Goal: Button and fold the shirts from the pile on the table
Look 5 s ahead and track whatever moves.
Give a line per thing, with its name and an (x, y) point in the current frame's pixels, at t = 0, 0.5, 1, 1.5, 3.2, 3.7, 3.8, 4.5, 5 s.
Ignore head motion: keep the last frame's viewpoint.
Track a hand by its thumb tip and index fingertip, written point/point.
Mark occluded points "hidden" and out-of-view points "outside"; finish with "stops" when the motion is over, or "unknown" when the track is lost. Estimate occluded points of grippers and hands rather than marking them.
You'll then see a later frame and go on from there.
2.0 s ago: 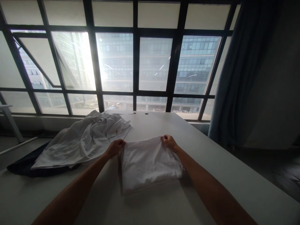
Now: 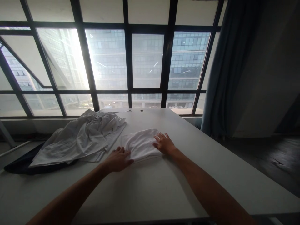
folded white shirt: (142, 146) (143, 142) (140, 139) (140, 139) (142, 153) (142, 153) (142, 153) (140, 150) (165, 134)
left hand: (134, 160)/(131, 152) (125, 146)/(128, 144) (125, 149)/(120, 149) (123, 150)/(120, 153) (136, 138)/(133, 137) (134, 138)/(131, 133) (134, 139)/(132, 134) (123, 145)/(121, 142) (123, 147)/(122, 142)
right hand: (153, 143)/(153, 137) (146, 153)/(143, 158) (153, 148)/(158, 152) (157, 149)/(161, 152) unknown

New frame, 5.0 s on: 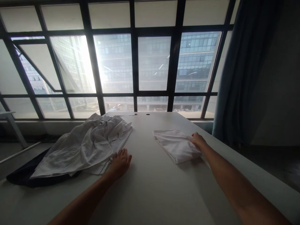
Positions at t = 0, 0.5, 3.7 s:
folded white shirt: (178, 145) (191, 138) (191, 138)
white long-sleeve button-up shirt: (87, 145) (87, 145) (123, 172)
left hand: (130, 157)/(128, 151) (131, 158)/(129, 152) (112, 152)/(111, 146)
right hand: (187, 138)/(190, 137) (172, 150)/(173, 145) (135, 136)/(136, 135)

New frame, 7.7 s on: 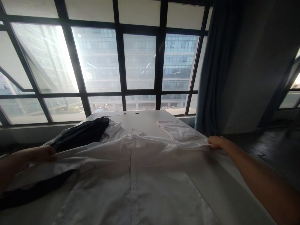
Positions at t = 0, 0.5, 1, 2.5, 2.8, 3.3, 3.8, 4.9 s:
white long-sleeve button-up shirt: (134, 178) (132, 177) (131, 170) (135, 165) (134, 164) (134, 164) (134, 163) (137, 158)

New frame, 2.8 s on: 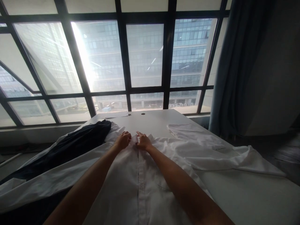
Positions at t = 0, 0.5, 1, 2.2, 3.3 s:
white long-sleeve button-up shirt: (140, 181) (140, 182) (139, 180) (144, 174) (149, 172)
left hand: (128, 140)/(131, 140) (127, 140)/(128, 142) (131, 141)/(132, 141) (133, 132)/(131, 134) (139, 140)/(139, 135)
right hand: (137, 143)/(136, 132) (138, 145)/(135, 146) (137, 143)/(138, 142) (152, 134)/(150, 133) unknown

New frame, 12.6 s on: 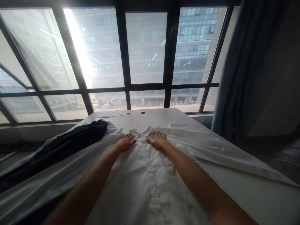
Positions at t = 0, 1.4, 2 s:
left hand: (136, 141)/(134, 137) (124, 165)/(125, 153) (122, 200)/(125, 180)
right hand: (146, 140)/(151, 134) (216, 140)/(215, 139) (180, 188)/(175, 170)

